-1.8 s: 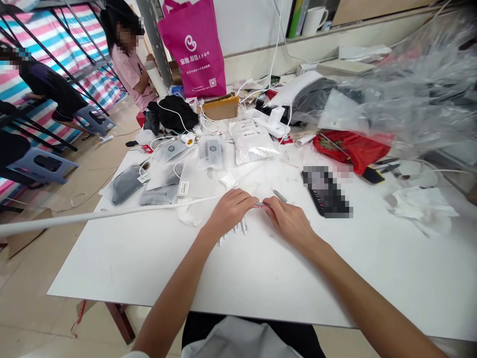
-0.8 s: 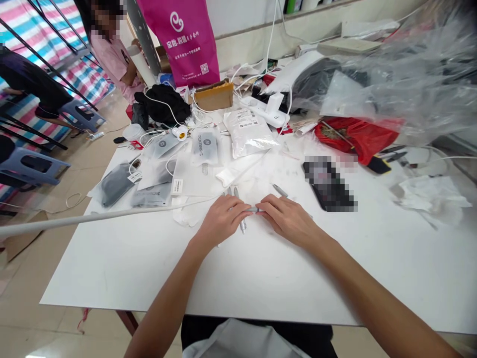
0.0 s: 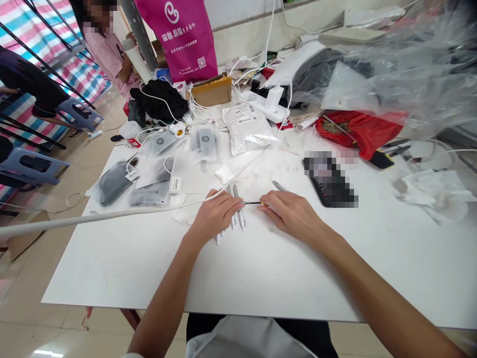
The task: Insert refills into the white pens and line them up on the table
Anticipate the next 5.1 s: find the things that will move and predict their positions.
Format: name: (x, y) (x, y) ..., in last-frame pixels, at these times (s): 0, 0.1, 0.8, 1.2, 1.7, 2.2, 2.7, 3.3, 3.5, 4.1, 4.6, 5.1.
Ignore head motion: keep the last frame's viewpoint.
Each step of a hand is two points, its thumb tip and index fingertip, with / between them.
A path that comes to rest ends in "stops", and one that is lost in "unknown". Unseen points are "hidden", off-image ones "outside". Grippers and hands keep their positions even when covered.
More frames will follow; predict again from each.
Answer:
white pen with grey grip: (265, 204) (265, 203) hidden hidden hidden hidden (260, 209) (260, 203) (264, 202) (274, 206) (276, 203) (303, 182)
thin black pen refill: (253, 203) (252, 202) (256, 193) (254, 195) (261, 191) (254, 196) (253, 210) hidden hidden hidden hidden hidden
left hand: (242, 205)/(243, 204) (240, 204)/(242, 203) (233, 199)/(235, 198) (230, 200)/(244, 194) (232, 196)/(234, 199) (235, 199)/(237, 200) (251, 213)/(252, 210) (243, 206)/(250, 204) (242, 209)/(256, 202) (269, 218)/(273, 226) (271, 222)/(282, 220) (256, 208)/(265, 214)
right hand: (265, 206)/(263, 207) (265, 204)/(262, 203) (277, 196)/(272, 196) (274, 197)/(269, 197) (279, 195)/(273, 193) (275, 198)/(270, 198) (261, 210)/(261, 209) (265, 209)/(260, 201) (266, 207)/(277, 188) (274, 208)/(285, 187) (278, 204)/(288, 185) (306, 174)/(309, 169)

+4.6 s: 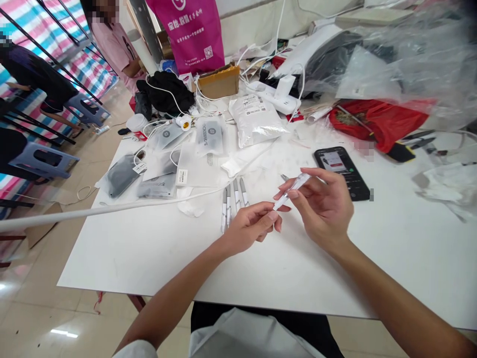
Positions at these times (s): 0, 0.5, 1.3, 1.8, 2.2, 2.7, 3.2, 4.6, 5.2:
white pen with grey grip: (286, 195) (315, 173) (332, 175) (300, 196) (296, 197) (288, 189) (292, 194) (273, 198) (269, 201)
left hand: (280, 214)/(291, 212) (265, 200)/(274, 207) (270, 204)/(282, 212) (273, 205)/(285, 213) (274, 206)/(280, 216) (268, 200)/(275, 213) (279, 209)/(285, 224) (266, 209)/(268, 197) (259, 209)/(266, 199)
right hand: (289, 195)/(300, 176) (320, 165)/(323, 160) (306, 172)/(307, 174) (279, 198)/(276, 194) (274, 200)/(273, 197) (282, 189)/(270, 187) (305, 175)/(300, 184) (271, 196)/(279, 198) (267, 200)/(266, 200)

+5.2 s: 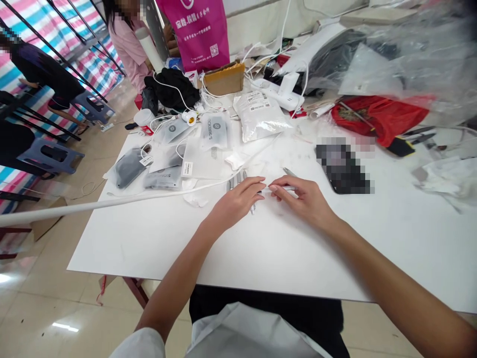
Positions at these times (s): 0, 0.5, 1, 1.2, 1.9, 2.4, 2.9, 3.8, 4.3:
left hand: (262, 198)/(268, 188) (261, 197)/(268, 186) (260, 197)/(268, 185) (261, 198)/(271, 185) (265, 201)/(274, 186) (257, 191)/(254, 186) (263, 193)/(256, 190) (259, 190)/(258, 181) (260, 190)/(258, 183)
right hand: (270, 188)/(269, 190) (269, 194)/(266, 192) (269, 196)/(263, 194) (268, 198)/(264, 194) (264, 197)/(264, 199) (269, 193)/(264, 189) stops

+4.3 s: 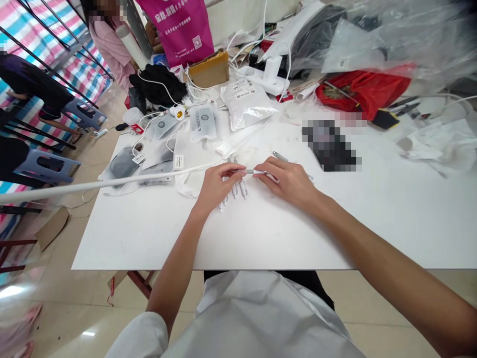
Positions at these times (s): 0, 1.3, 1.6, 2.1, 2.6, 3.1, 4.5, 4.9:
white pen with grey grip: (256, 172) (275, 169) (282, 170) (321, 151) (287, 172) (250, 182) (243, 193) (243, 193)
white pen with grey grip: (288, 163) (288, 163) (288, 163) (288, 163) (288, 163) (288, 163) (263, 168) (258, 177)
left hand: (248, 174)/(247, 168) (262, 180)/(265, 173) (269, 181)/(277, 180) (256, 170)/(260, 169) (276, 188)/(276, 182) (245, 164)/(257, 162) (248, 178)/(255, 162) (250, 180)/(252, 180)
right hand: (258, 175)/(254, 173) (272, 171)/(267, 174) (300, 163)/(282, 186) (377, 114)/(341, 159) (338, 124)/(311, 168) (250, 207)/(249, 187) (264, 170)/(265, 175) (258, 181)/(261, 178)

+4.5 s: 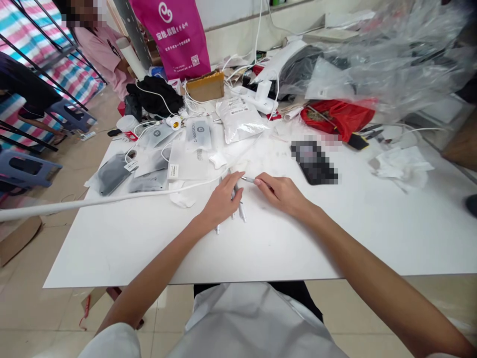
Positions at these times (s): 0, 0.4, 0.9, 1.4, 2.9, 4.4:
white pen with grey grip: (256, 182) (252, 190) (247, 190) (248, 190) hidden (246, 191)
left hand: (242, 189)/(248, 175) (244, 191)/(245, 191) (242, 188)/(241, 186) (243, 189)/(241, 191) (229, 180)/(235, 179) (243, 192)/(243, 189)
right hand: (256, 182)/(257, 187) (251, 192)/(253, 190) (252, 192)/(252, 193) (254, 190)/(254, 191) (263, 181)/(257, 180) (252, 195)/(247, 190)

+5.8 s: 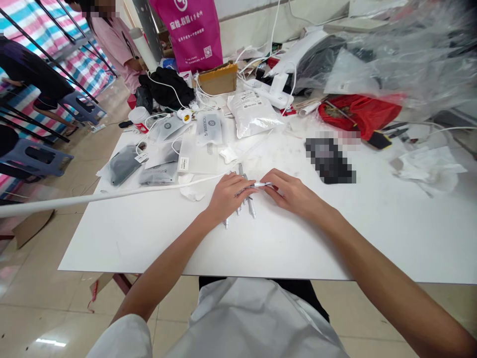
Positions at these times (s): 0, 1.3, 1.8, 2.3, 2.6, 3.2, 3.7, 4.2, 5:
white pen with grey grip: (260, 185) (260, 187) (261, 186) (260, 186) (259, 187) (262, 181) (264, 181) (277, 171) (315, 163)
left hand: (258, 191)/(256, 185) (254, 187)/(257, 186) (254, 187)/(257, 186) (255, 188)/(257, 187) (255, 188)/(257, 188) (251, 184)/(253, 177) (250, 181)/(250, 179) (259, 189)/(255, 179) (259, 184)/(262, 176)
right hand: (265, 189)/(260, 187) (262, 190)/(259, 187) (261, 190)/(258, 187) (262, 190)/(260, 189) (262, 189)/(261, 192) (265, 185)/(260, 183) (265, 184)/(261, 182) (288, 159)/(283, 166) (356, 145)/(295, 163)

